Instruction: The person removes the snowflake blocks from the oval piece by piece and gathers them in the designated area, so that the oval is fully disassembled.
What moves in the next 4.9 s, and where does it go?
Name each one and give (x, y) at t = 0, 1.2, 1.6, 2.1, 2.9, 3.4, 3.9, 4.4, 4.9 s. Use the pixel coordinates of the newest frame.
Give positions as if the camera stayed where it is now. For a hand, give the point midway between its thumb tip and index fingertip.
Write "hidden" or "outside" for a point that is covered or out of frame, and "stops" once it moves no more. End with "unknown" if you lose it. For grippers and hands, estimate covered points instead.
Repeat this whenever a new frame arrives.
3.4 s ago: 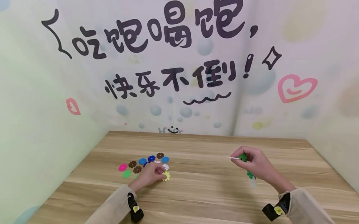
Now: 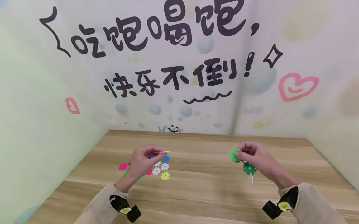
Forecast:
white snowflake block: (164, 152) (153, 181) stops
light green snowflake block: (236, 155) (229, 161) (221, 163) (208, 166) (197, 156) (198, 162) (158, 148) (165, 157) (174, 166)
dark blue snowflake block: (243, 162) (236, 168) (228, 170) (216, 172) (206, 158) (207, 163) (239, 156) (229, 160) (228, 161)
dark green snowflake block: (250, 168) (242, 173) (234, 175) (221, 176) (214, 159) (216, 161) (248, 156) (238, 160) (237, 160)
white snowflake block: (251, 178) (244, 183) (236, 183) (223, 184) hidden hidden hidden hidden hidden
left hand: (166, 154) (153, 178) (167, 166) (201, 165) (194, 156) (197, 160) (158, 148) (165, 156) (174, 164)
right hand: (233, 155) (228, 161) (220, 163) (207, 165) (204, 159) (205, 164) (234, 158) (228, 162) (226, 163)

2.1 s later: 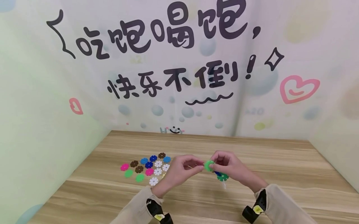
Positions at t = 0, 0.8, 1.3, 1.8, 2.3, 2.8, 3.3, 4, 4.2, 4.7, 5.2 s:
light green snowflake block: (210, 166) (199, 156) (200, 162) (160, 149) (167, 157) (175, 167) (178, 169) stops
dark blue snowflake block: (218, 172) (207, 158) (209, 163) (240, 156) (230, 161) (229, 162) (228, 162) (228, 163) (225, 163) (216, 166) (212, 164)
dark green snowflake block: (223, 177) (216, 160) (218, 162) (250, 157) (240, 161) (239, 161) (238, 162) (237, 162) (234, 162) (224, 164) (220, 163)
left hand: (202, 165) (195, 156) (199, 161) (161, 148) (167, 157) (175, 165) (178, 167) (179, 166) (185, 162) (205, 164) (209, 164)
right hand: (209, 166) (206, 160) (207, 165) (235, 158) (229, 163) (228, 163) (227, 165) (226, 165) (223, 164) (214, 167) (211, 166)

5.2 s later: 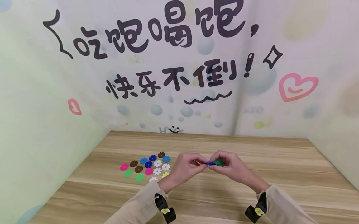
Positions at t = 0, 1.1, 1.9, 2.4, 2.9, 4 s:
dark blue snowflake block: (210, 163) (183, 152) (176, 154) (177, 160) stops
dark green snowflake block: (219, 162) (242, 144) (233, 153) (231, 154) (230, 154) (217, 160)
left hand: (208, 163) (187, 155) (176, 155) (177, 159) (177, 159) (212, 161)
right hand: (210, 165) (239, 144) (231, 153) (229, 154) (229, 154) (214, 160)

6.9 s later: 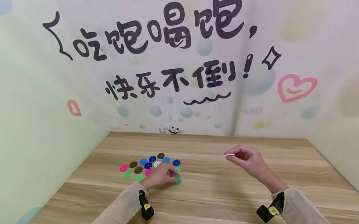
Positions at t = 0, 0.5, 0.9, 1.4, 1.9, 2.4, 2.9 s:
white snowflake block: (229, 155) (229, 155) (224, 157) (215, 160) (212, 161) (205, 160) (190, 171)
left hand: (178, 179) (179, 177) (191, 168) (208, 164) (207, 162) (201, 161) (189, 170)
right hand: (227, 156) (226, 157) (221, 158) (213, 161) (210, 162) (212, 162) (218, 165)

